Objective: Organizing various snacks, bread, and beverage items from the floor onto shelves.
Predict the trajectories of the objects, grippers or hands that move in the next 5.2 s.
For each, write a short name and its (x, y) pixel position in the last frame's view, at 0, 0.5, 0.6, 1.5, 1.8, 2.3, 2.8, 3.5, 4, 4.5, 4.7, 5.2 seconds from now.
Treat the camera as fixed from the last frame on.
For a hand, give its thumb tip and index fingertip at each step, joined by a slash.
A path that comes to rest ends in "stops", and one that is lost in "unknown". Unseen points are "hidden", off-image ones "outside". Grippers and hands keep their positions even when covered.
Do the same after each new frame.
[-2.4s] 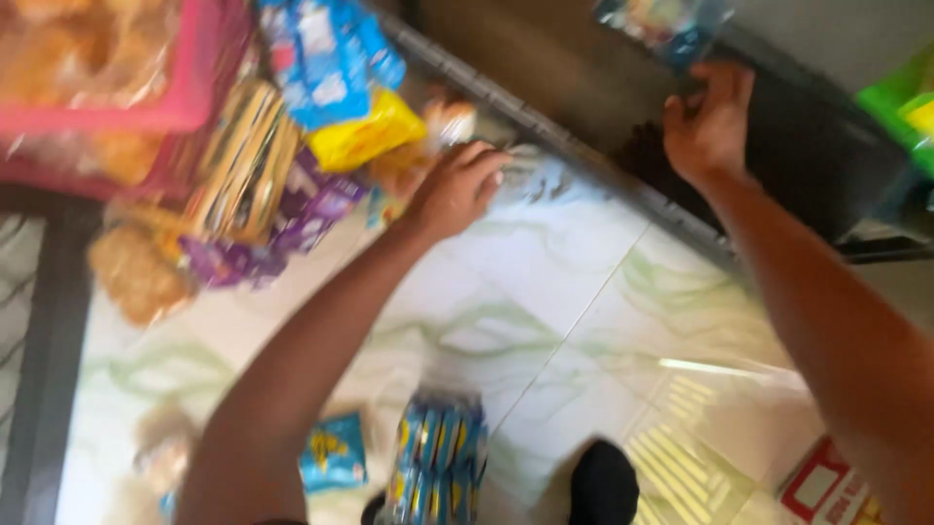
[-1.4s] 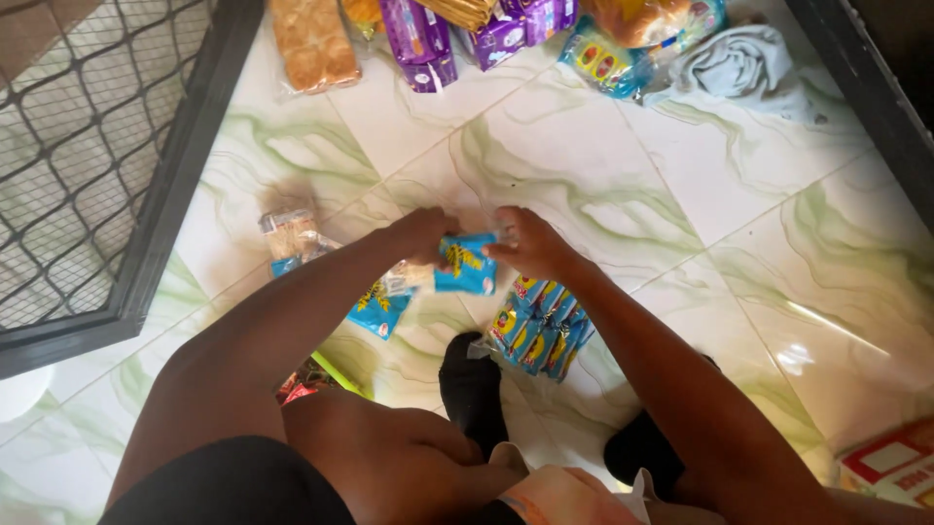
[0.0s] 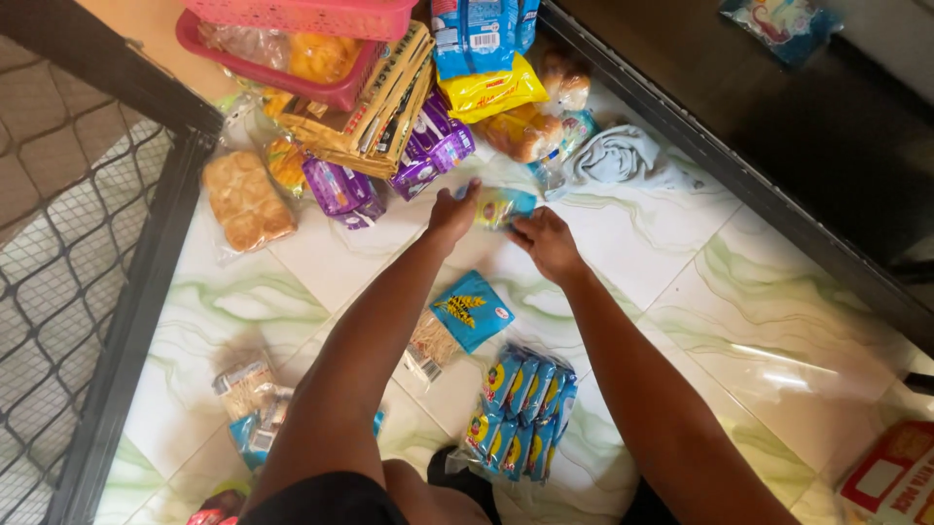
teal printed snack packet: (498, 207) (506, 194) (507, 197) (509, 230) (519, 224) (521, 217) (521, 220) (540, 208) (725, 94) outside (789, 7) (784, 18)
left hand: (479, 184)/(454, 190) (473, 162)/(462, 171) (473, 166)/(457, 172) (451, 173)/(457, 190) (480, 194)/(482, 185) (484, 198)/(481, 180) (471, 186)/(470, 194) (508, 189)/(505, 163) (698, 63)/(687, 54) outside outside (761, 3)/outside
right hand: (520, 220)/(529, 218) (549, 189)/(560, 197) (549, 186)/(562, 195) (571, 222)/(569, 221) (573, 248)/(569, 243) (591, 206)/(586, 207) (598, 201)/(591, 207) (595, 213)/(584, 209) (763, 122)/(755, 121) (816, 45)/(814, 43) (810, 44)/(812, 45) (784, 49)/(828, 49)

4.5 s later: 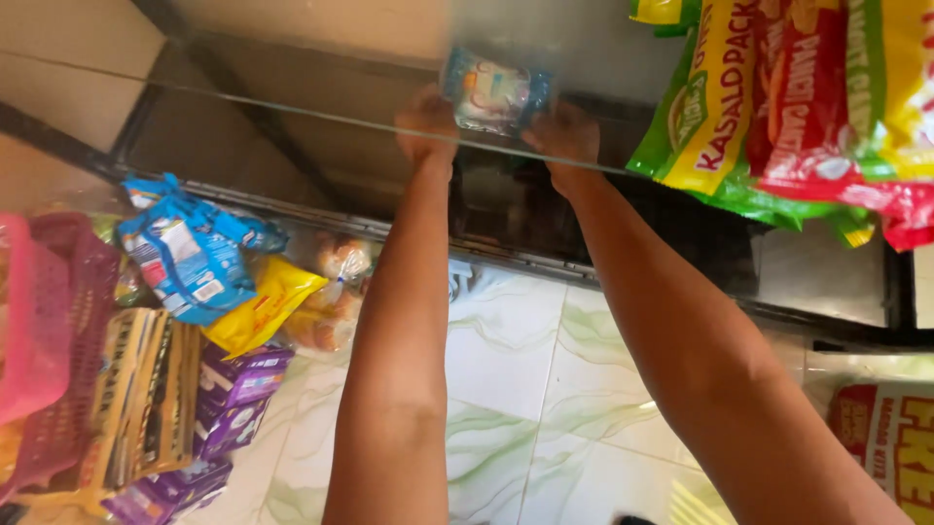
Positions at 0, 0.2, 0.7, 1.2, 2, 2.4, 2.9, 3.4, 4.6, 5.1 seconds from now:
teal printed snack packet: (495, 96) (498, 101) (494, 116) (475, 131) (490, 151) stops
teal printed snack packet: (356, 316) (356, 316) (356, 316) (356, 316) (356, 316) (356, 316) (359, 337) (330, 446) outside outside
light blue cloth: (461, 277) (461, 277) (461, 277) (461, 277) (461, 277) (432, 261) (441, 321) stops
left hand: (446, 98)/(442, 88) (456, 100)/(438, 86) (465, 117)/(442, 86) (468, 173)/(449, 141) (327, 437)/(326, 420) (299, 500)/(300, 478) (331, 441)/(328, 427) (336, 426)/(314, 420) (244, 469)/(269, 475) (237, 470)/(261, 468)
right hand: (537, 120)/(536, 118) (534, 120)/(537, 117) (515, 133)/(550, 116) (493, 147)/(525, 137) (399, 330)/(407, 312) (398, 264)/(393, 258) (389, 311)/(404, 277) (367, 424)/(385, 414) (343, 431)/(358, 441) (345, 427)/(362, 438)

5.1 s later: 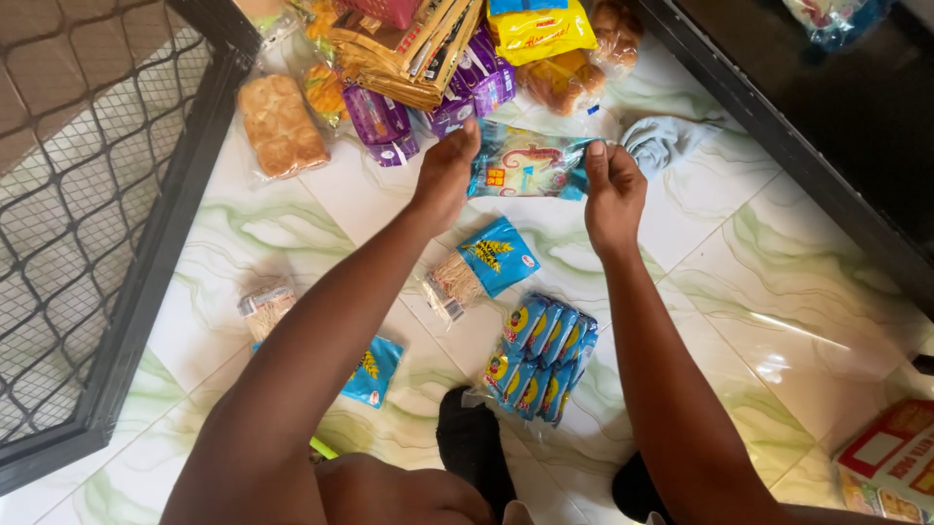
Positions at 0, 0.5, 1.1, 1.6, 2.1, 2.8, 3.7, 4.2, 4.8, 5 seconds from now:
teal printed snack packet: (531, 165) (537, 193) (553, 187) (564, 176) (579, 167) (687, 89) outside outside stops
left hand: (480, 131)/(483, 149) (530, 186)/(526, 162) (507, 150)/(519, 163) (531, 161)/(533, 160) (537, 148)/(531, 172) (642, 72)/(639, 68) outside (819, 11)/outside (723, 83)/(746, 28) (622, 139)/(641, 116)
right hand: (596, 144)/(586, 170) (588, 144)/(575, 161) (627, 154)/(599, 184) (636, 152)/(605, 176) (632, 154)/(614, 166) (752, 98)/(757, 116) outside (898, 20)/outside (863, 63)/outside (783, 95)/(836, 34)

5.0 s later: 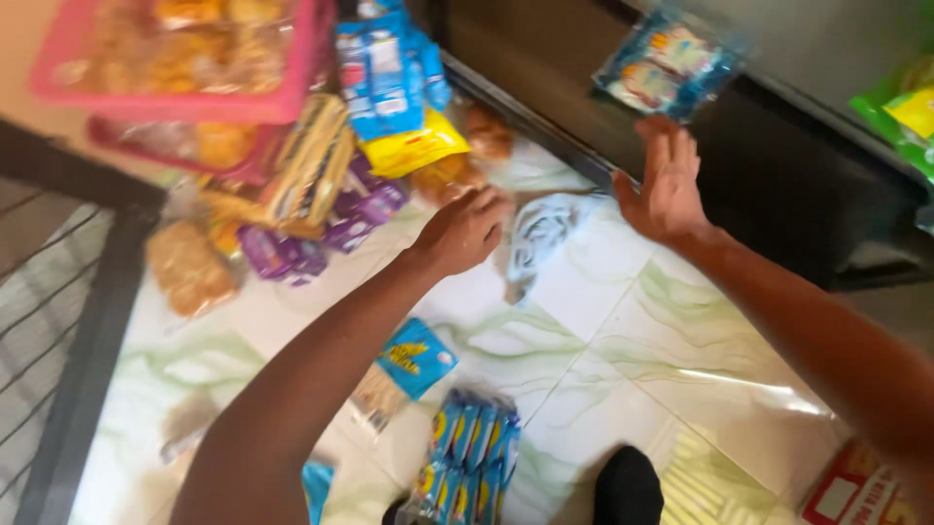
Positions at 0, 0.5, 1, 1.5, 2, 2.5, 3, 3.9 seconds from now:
clear bag of bread rolls: (447, 178) (447, 178) (447, 178) (421, 202) (395, 266) (429, 279) (443, 279) (439, 320)
left hand: (497, 231)/(508, 207) (343, 336)/(342, 323) (354, 288)/(353, 283) (382, 250)/(387, 254) (362, 234)/(387, 225) (359, 235)/(400, 243) (343, 229)/(374, 232) (412, 306)/(426, 277)
right hand: (621, 173)/(642, 122) (451, 367)/(442, 344) (458, 186)/(506, 171) (436, 208)/(447, 219) (460, 271)/(451, 253) (462, 267)/(485, 229) (504, 260)/(519, 239) (482, 192)/(490, 171)

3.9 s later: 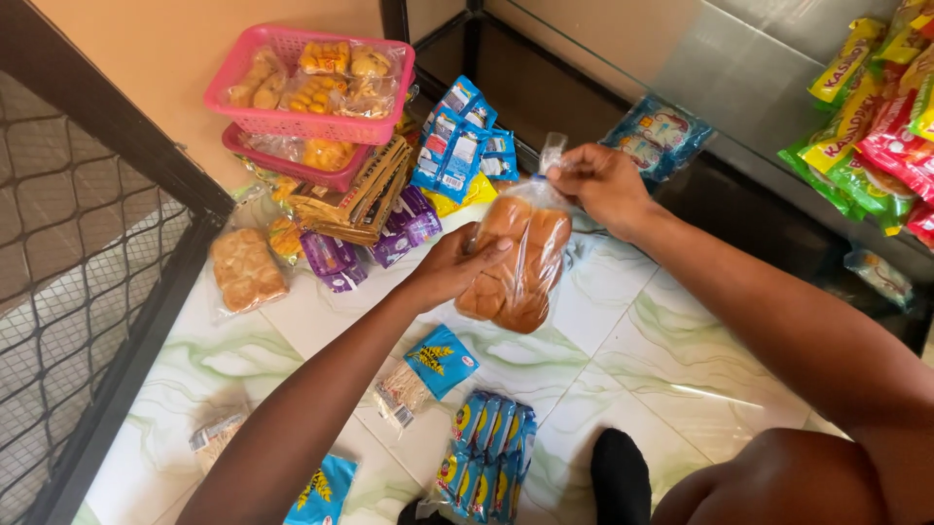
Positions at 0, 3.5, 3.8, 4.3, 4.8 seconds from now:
clear bag of bread rolls: (517, 262) outside outside outside outside
left hand: (507, 240)/(504, 236) outside outside outside outside
right hand: (550, 178)/(552, 169) outside outside outside outside

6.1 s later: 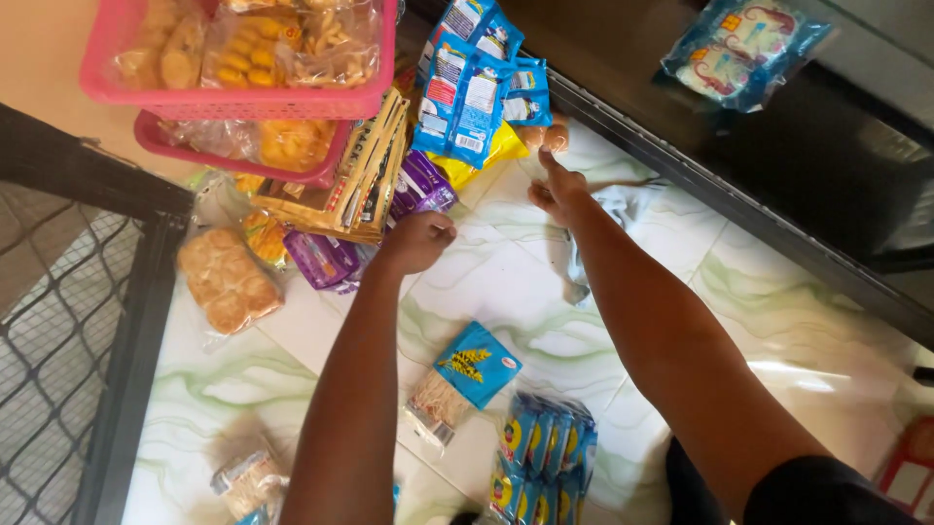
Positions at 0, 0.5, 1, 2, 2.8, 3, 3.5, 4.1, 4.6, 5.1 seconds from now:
clear bag of bread rolls: (544, 137) (559, 162) (522, 264) (533, 384) (510, 355) (503, 290) (545, 293) (592, 282) hidden hidden
left hand: (455, 237)/(453, 234) (482, 230)/(479, 225) (487, 195)/(470, 209) (520, 249)/(521, 211) (460, 211)/(460, 222) (417, 183)/(436, 203) (435, 222)/(441, 219) (494, 226)/(495, 199) outside unknown
right hand: (544, 149)/(541, 174) (563, 190)/(563, 195) (588, 272)/(575, 263) (558, 214)/(547, 204) (542, 291)/(536, 251) (585, 225)/(552, 210) (602, 226)/(587, 209) (654, 201)/(621, 203) outside unknown

